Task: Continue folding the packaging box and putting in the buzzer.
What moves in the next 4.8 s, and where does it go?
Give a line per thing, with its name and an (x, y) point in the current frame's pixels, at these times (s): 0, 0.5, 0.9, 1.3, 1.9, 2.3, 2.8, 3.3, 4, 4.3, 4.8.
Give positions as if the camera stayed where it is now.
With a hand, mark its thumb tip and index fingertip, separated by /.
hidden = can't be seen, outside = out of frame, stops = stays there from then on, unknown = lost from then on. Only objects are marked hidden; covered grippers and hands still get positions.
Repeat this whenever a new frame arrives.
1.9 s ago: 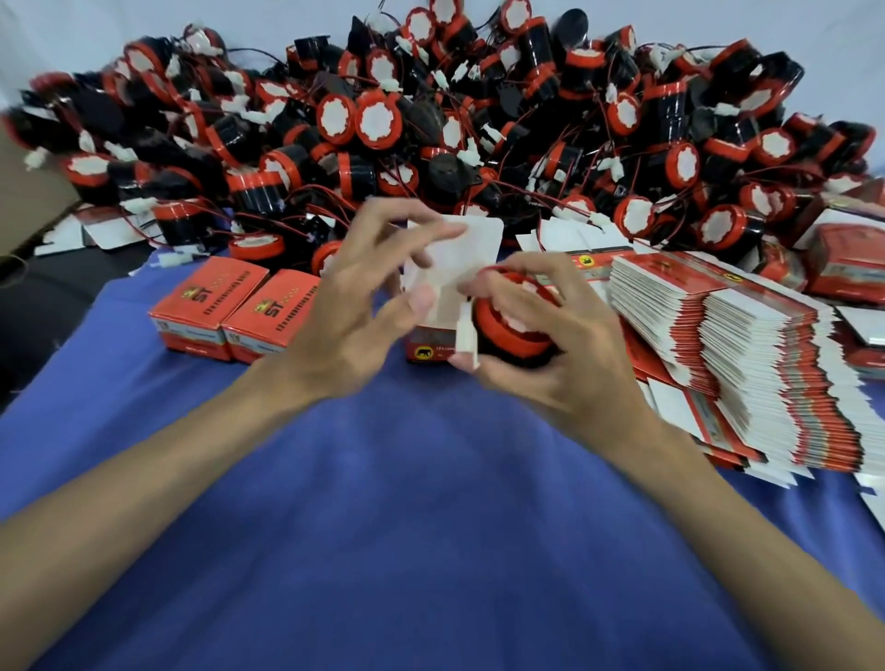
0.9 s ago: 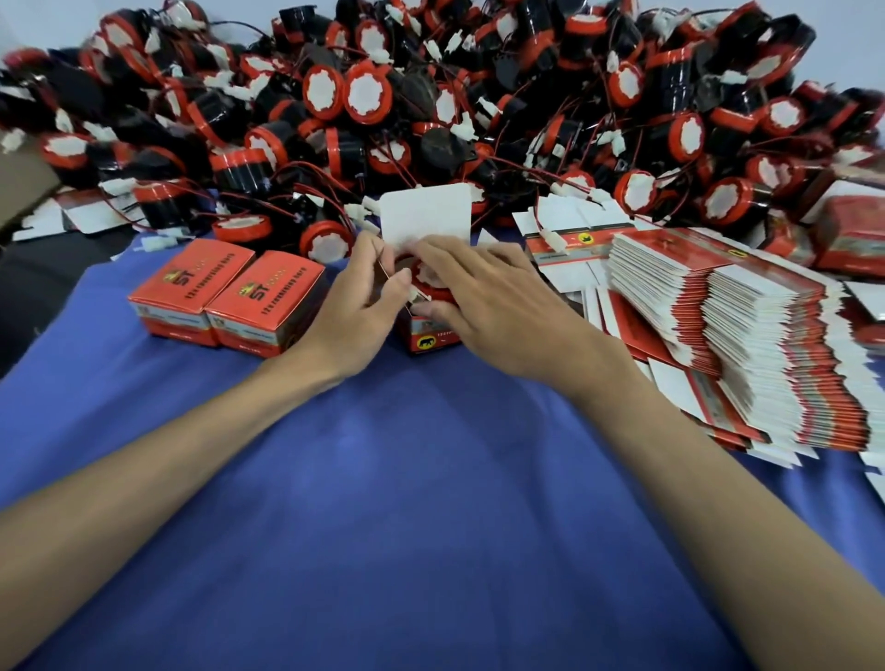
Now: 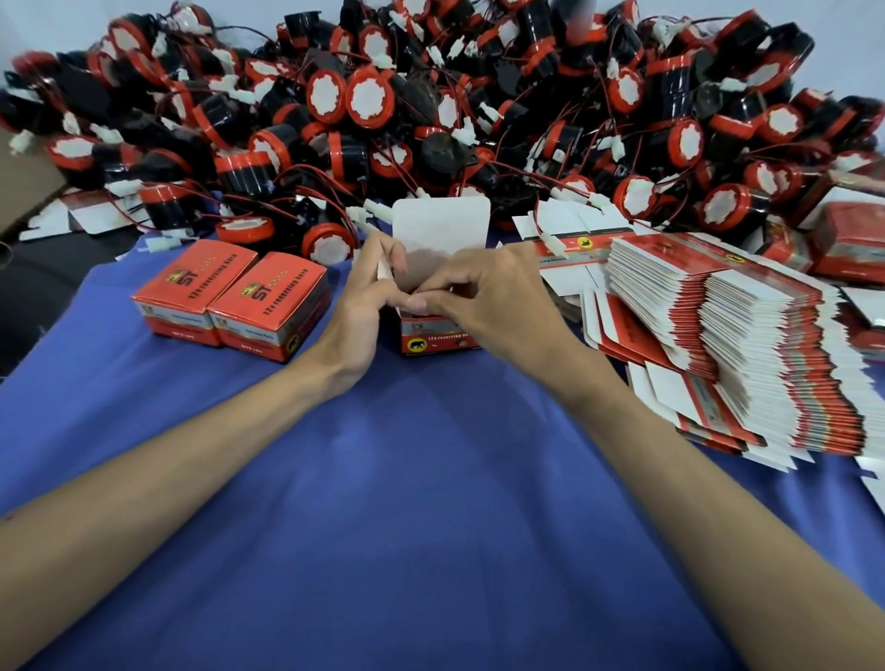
red and black buzzer with white connector: (429, 296) (428, 303) (451, 309) (451, 309) hidden hidden hidden hidden hidden hidden hidden
red cardboard packaging box: (440, 307) (436, 305) (447, 320) (456, 319) (467, 334) (469, 338) (456, 342) (456, 339) (461, 338) (463, 332) (448, 329)
left hand: (415, 298)/(398, 275) (420, 273)/(435, 261) (423, 262)/(456, 253) (446, 290)/(435, 238) (482, 303)/(483, 280) (469, 323)/(478, 278) (450, 325)/(474, 294) (453, 335)/(472, 296) (454, 341)/(475, 300) (455, 339)/(465, 279) (446, 334)/(460, 305)
right hand: (403, 293)/(408, 295) (435, 313)/(426, 299) (491, 337)/(477, 308) (525, 311)/(520, 254) (501, 286)/(483, 273) (485, 315)/(481, 285) (486, 332)/(481, 299) (485, 330)/(485, 313) (475, 329)/(483, 325) (492, 316)/(498, 305) (499, 338)/(474, 317)

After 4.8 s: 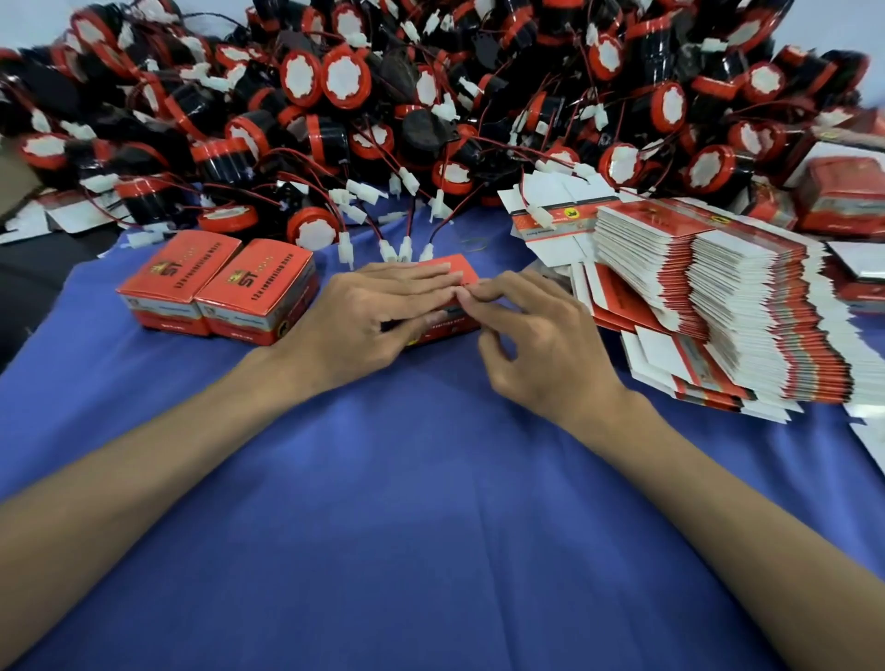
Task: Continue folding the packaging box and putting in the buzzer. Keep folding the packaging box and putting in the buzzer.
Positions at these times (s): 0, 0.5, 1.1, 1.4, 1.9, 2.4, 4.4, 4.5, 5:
red cardboard packaging box: (437, 300) (410, 294) (352, 258) (315, 267) stops
red cardboard packaging box: (655, 217) (642, 224) (627, 231) (612, 233) (605, 226) (459, 258) (426, 289) (437, 283) (433, 294)
left hand: (436, 310)/(449, 280) (420, 294)/(429, 279) (372, 263)/(377, 242) (405, 274)/(419, 262) (419, 292)/(436, 294) (462, 302)/(427, 239) unknown
right hand: (489, 309)/(464, 291) (572, 251)/(582, 193) (618, 257)/(623, 261) (599, 260)/(605, 268) (597, 238)/(595, 248) (458, 289)/(453, 288) (459, 323)/(459, 232) (486, 309)/(474, 218) (443, 342)/(459, 232)

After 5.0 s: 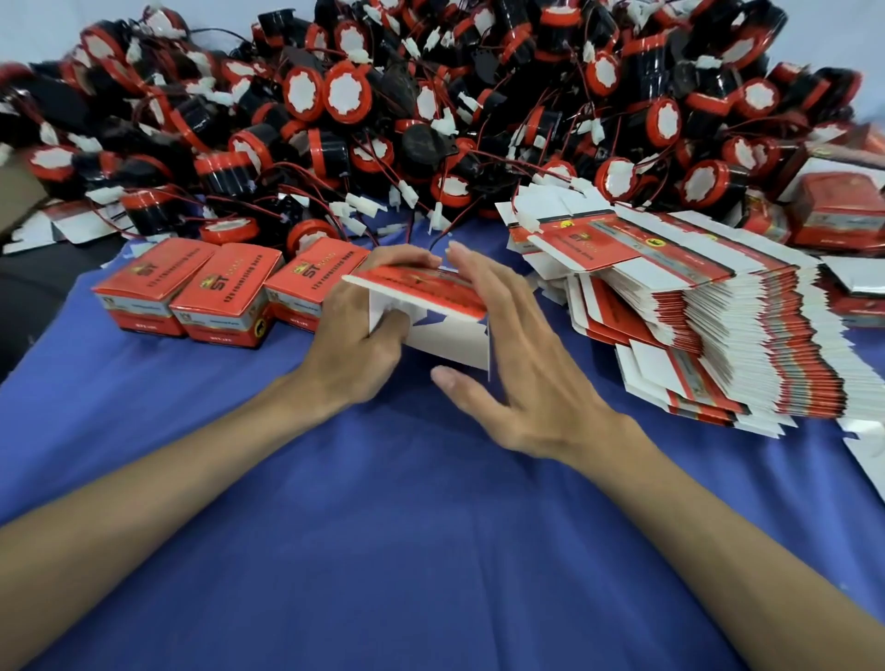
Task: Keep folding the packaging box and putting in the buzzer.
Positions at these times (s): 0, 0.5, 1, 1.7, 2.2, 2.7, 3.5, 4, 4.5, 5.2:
red cardboard packaging box: (429, 307) (441, 302) (455, 284) (440, 292) (420, 301) (446, 310) (435, 305) (417, 307) (440, 305) (438, 316)
left hand: (398, 319)/(431, 253) (409, 301)/(409, 225) (466, 303)/(431, 268) (427, 291)/(447, 269) (405, 268)/(448, 263) (455, 324)/(457, 258) (413, 293)/(432, 268) (391, 245)/(431, 273) (445, 298)/(443, 265) (427, 289)/(442, 257)
right hand: (438, 355)/(455, 247) (499, 271)/(487, 251) (448, 324)/(481, 228) (442, 314)/(503, 223) (426, 384)/(417, 288) (435, 352)/(455, 274) (462, 302)/(451, 264) (468, 315)/(443, 279) (480, 304)/(462, 267) (455, 314)/(455, 246)

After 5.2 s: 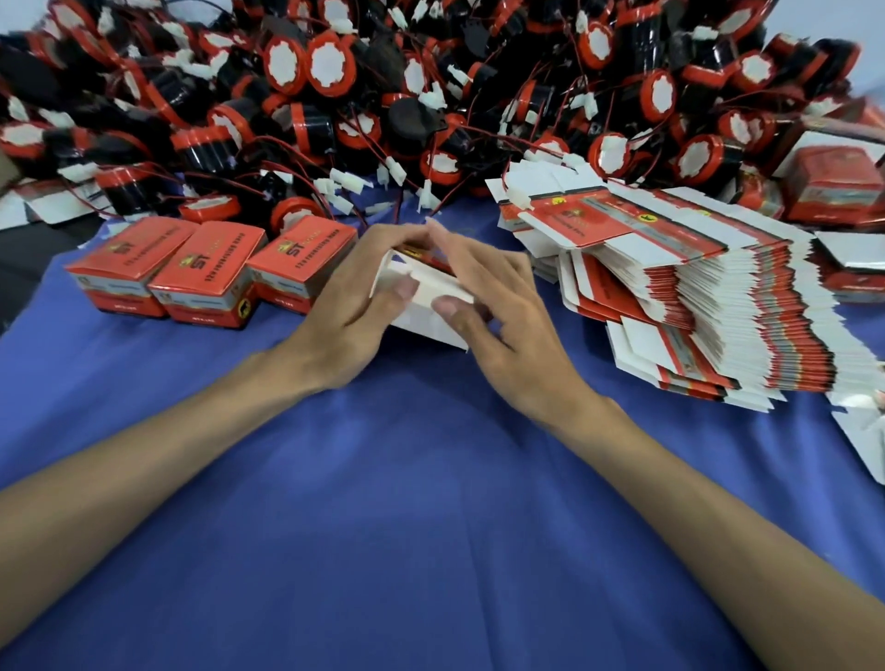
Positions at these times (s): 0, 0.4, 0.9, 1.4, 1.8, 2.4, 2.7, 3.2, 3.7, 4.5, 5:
red cardboard packaging box: (426, 293) (431, 301) (429, 294) (432, 302) (429, 293) (424, 291) (430, 284) (431, 284) (434, 282) (423, 262) (455, 258)
left hand: (414, 266)/(430, 233) (436, 270)/(447, 263) (436, 285)/(440, 257) (423, 290)/(451, 269) (416, 277)/(441, 253) (413, 268)/(443, 263) (433, 269)/(435, 240) (427, 286)/(421, 233) (415, 282)/(418, 230) (408, 252)/(382, 201) (435, 267)/(423, 199)
right hand: (444, 291)/(442, 220) (448, 297)/(426, 243) (439, 293)/(412, 255) (452, 309)/(434, 237) (443, 303)/(418, 247) (430, 315)/(422, 251) (445, 293)/(450, 231) (443, 297)/(458, 240) (457, 288)/(459, 233) (457, 263)/(448, 221) (455, 294)/(467, 221)

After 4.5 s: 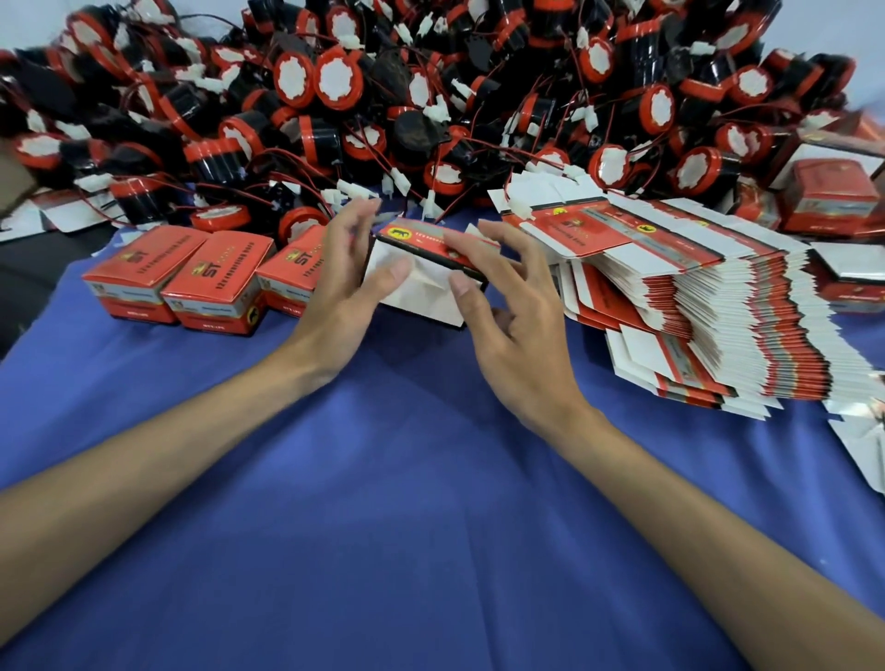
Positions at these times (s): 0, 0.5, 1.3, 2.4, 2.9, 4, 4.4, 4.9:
red cardboard packaging box: (426, 271) (457, 268) (459, 289) (466, 301) (487, 333) (473, 309) (459, 311) (456, 307)
left hand: (411, 262)/(387, 212) (438, 276)/(427, 211) (446, 306)/(444, 235) (454, 320)/(460, 240) (474, 349)/(474, 263) (439, 299)/(455, 248) (449, 318)/(456, 256) (450, 294)/(441, 253)
right hand: (459, 273)/(450, 232) (457, 303)/(469, 232) (442, 329)/(473, 255) (444, 355)/(456, 285) (479, 370)/(480, 338) (470, 341)/(452, 281) (419, 368)/(445, 278) (421, 319)/(452, 272)

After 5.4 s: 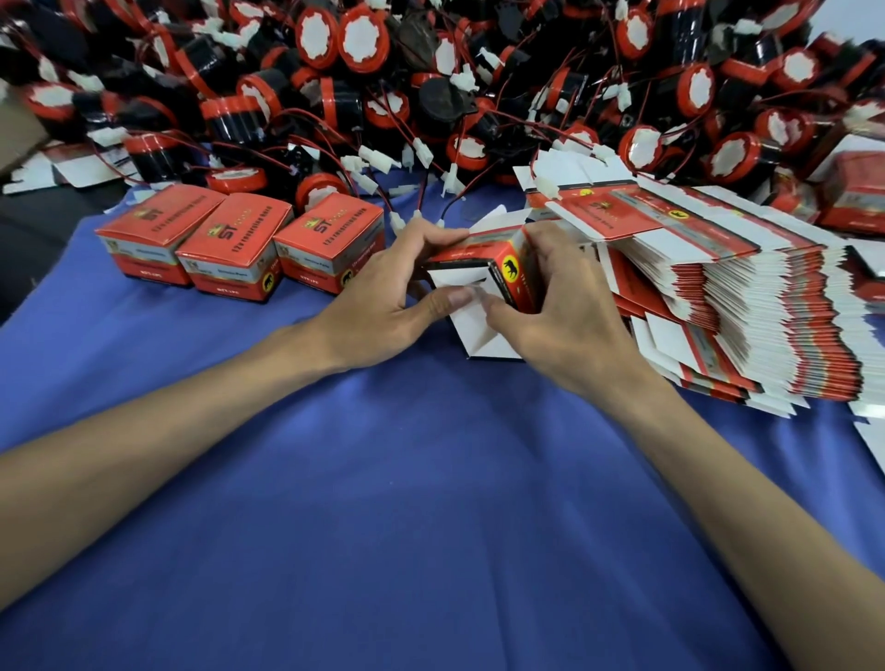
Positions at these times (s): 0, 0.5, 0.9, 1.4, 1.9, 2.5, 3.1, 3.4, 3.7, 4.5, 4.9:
red cardboard packaging box: (487, 286) (500, 296) (491, 293) (500, 286) (487, 278) (481, 274) (480, 273) (475, 259) (484, 265) (435, 233) (404, 231)
left hand: (469, 282)/(465, 232) (479, 295)/(485, 241) (475, 285)/(455, 242) (480, 310)/(483, 285) (475, 315)/(462, 282) (505, 328)/(459, 271) (494, 322)/(478, 275) (485, 304)/(454, 206) (485, 325)/(468, 229) (425, 282)/(406, 222) (378, 260)/(358, 216)
right hand: (467, 291)/(494, 254) (499, 304)/(501, 268) (481, 314)/(482, 267) (493, 312)/(511, 275) (471, 290)/(494, 234) (464, 293)/(486, 227) (469, 302)/(500, 247) (501, 341)/(489, 306) (479, 336)/(463, 310) (490, 222)/(446, 215) (374, 159)/(377, 169)

